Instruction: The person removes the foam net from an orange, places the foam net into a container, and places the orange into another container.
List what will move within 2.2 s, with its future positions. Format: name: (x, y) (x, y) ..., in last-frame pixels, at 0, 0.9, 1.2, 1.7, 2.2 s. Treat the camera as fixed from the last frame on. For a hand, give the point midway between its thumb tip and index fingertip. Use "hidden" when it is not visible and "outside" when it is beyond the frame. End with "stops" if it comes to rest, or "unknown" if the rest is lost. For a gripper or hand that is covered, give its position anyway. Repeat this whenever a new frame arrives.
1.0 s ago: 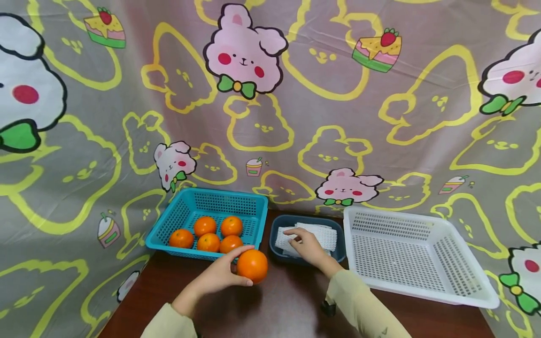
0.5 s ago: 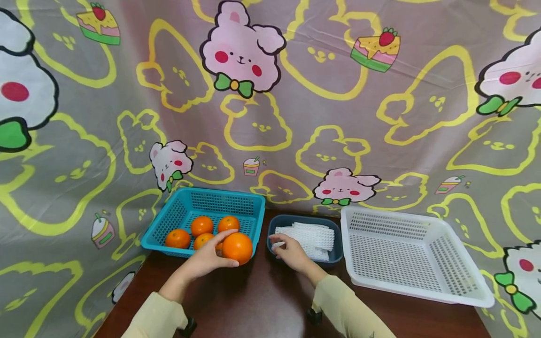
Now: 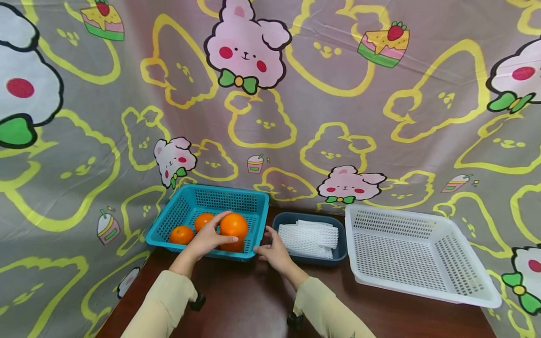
orange: (234, 227) (244, 222) (247, 221) (248, 223) hidden
left hand: (233, 225) (245, 219) (247, 219) (249, 222) unknown

